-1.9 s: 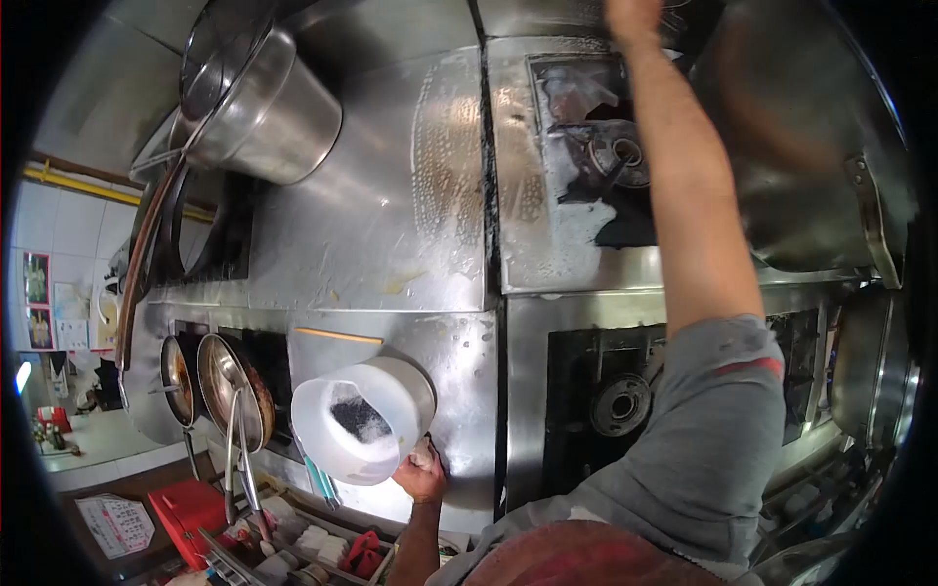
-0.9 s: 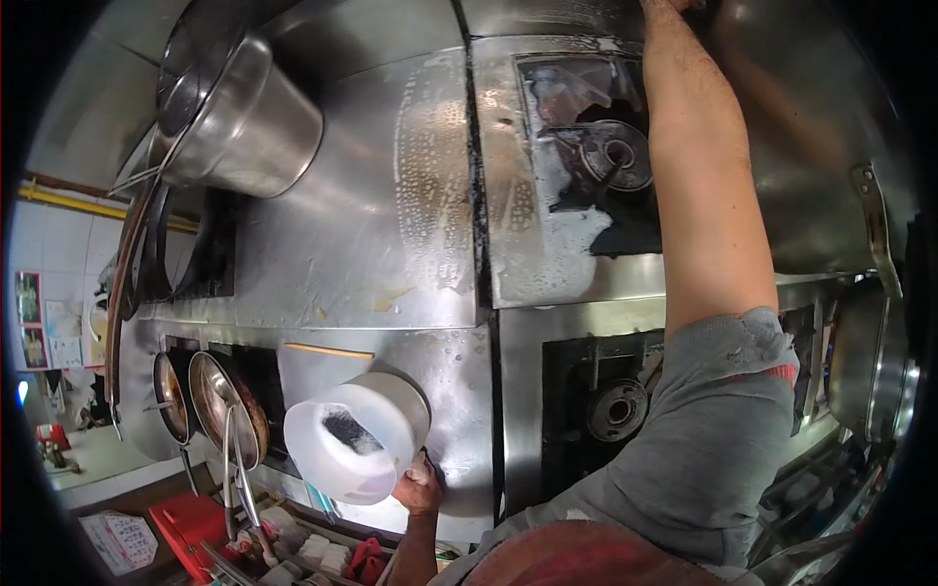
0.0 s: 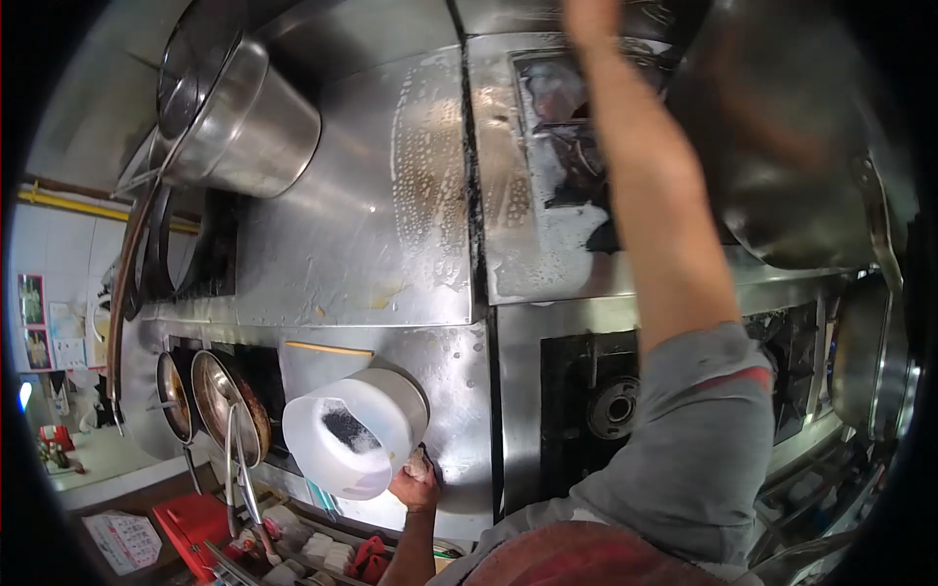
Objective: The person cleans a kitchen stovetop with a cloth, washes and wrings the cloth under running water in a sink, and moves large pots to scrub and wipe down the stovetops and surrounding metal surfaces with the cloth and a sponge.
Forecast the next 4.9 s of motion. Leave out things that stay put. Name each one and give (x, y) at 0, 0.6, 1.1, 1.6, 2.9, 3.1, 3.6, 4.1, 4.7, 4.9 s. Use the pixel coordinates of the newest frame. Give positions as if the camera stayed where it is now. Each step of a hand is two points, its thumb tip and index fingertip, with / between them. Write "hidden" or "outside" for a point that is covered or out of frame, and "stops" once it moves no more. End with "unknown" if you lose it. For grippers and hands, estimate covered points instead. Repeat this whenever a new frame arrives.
beige cloth: (416, 466) (416, 463) hidden hidden (411, 458) (411, 457) (412, 456) (414, 457) (427, 235) (420, 235)
light blue sponge: hidden hidden hidden hidden hidden hidden (469, 17) (456, 1) outside outside

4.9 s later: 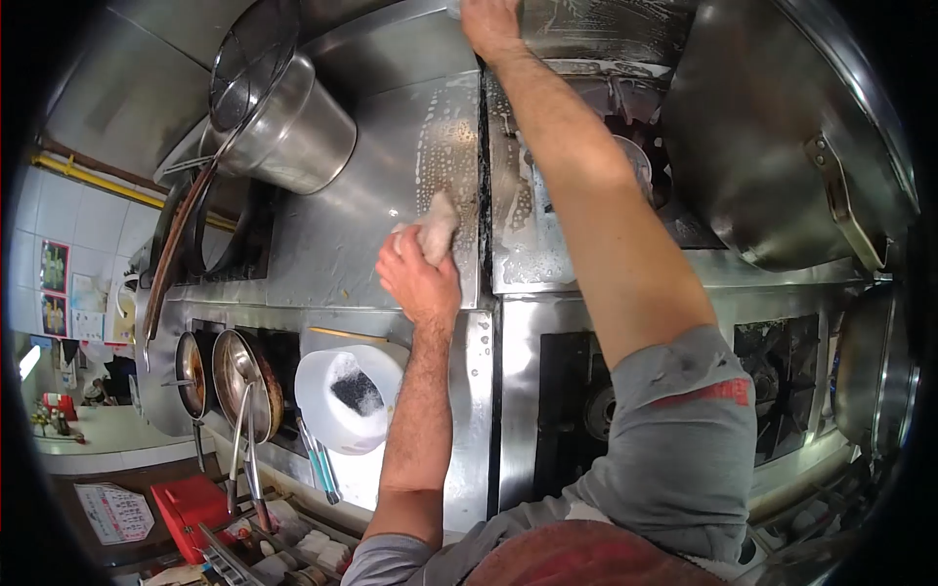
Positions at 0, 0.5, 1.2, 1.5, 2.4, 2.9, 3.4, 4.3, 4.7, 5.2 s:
beige cloth: (435, 229) (380, 256) stops
light blue sponge: (456, 9) (464, 71) (477, 189) (464, 107) hidden hidden hidden (600, 57) (471, 128) (475, 72)
left hand: (440, 247)/(414, 222) (488, 244)/(467, 213) (477, 240)/(456, 213) (476, 239)/(453, 211) (477, 240)/(455, 213) (478, 240)/(454, 214) (478, 240)/(455, 216) (476, 241)/(456, 221) (475, 242)/(454, 220) (457, 242)/(451, 221)
right hand: (484, 5)/outside (536, 6)/outside (493, 186)/(492, 183) (473, 97)/(474, 96) outside (522, 6)/outside (521, 11)/outside (579, 59)/(592, 54) (493, 127)/(482, 123) (479, 77)/(489, 80)

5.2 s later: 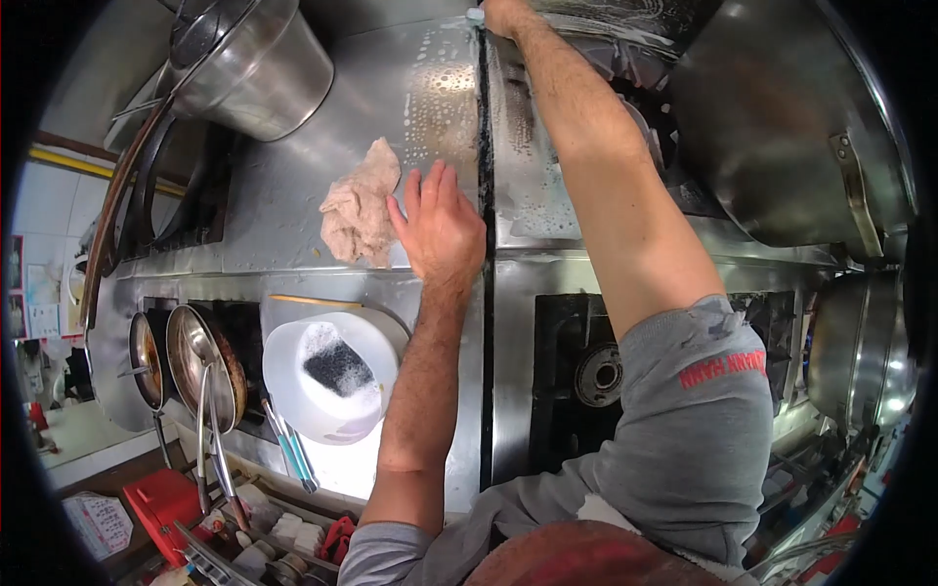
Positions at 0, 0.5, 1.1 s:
light blue sponge: (475, 16) (446, 114) (415, 94)
left hand: (457, 190)/(449, 166) (433, 191)/(413, 163) (408, 196)/(376, 172)
right hand: (479, 22)/(488, 26) (471, 106)/(451, 99) (440, 95)/(431, 91)

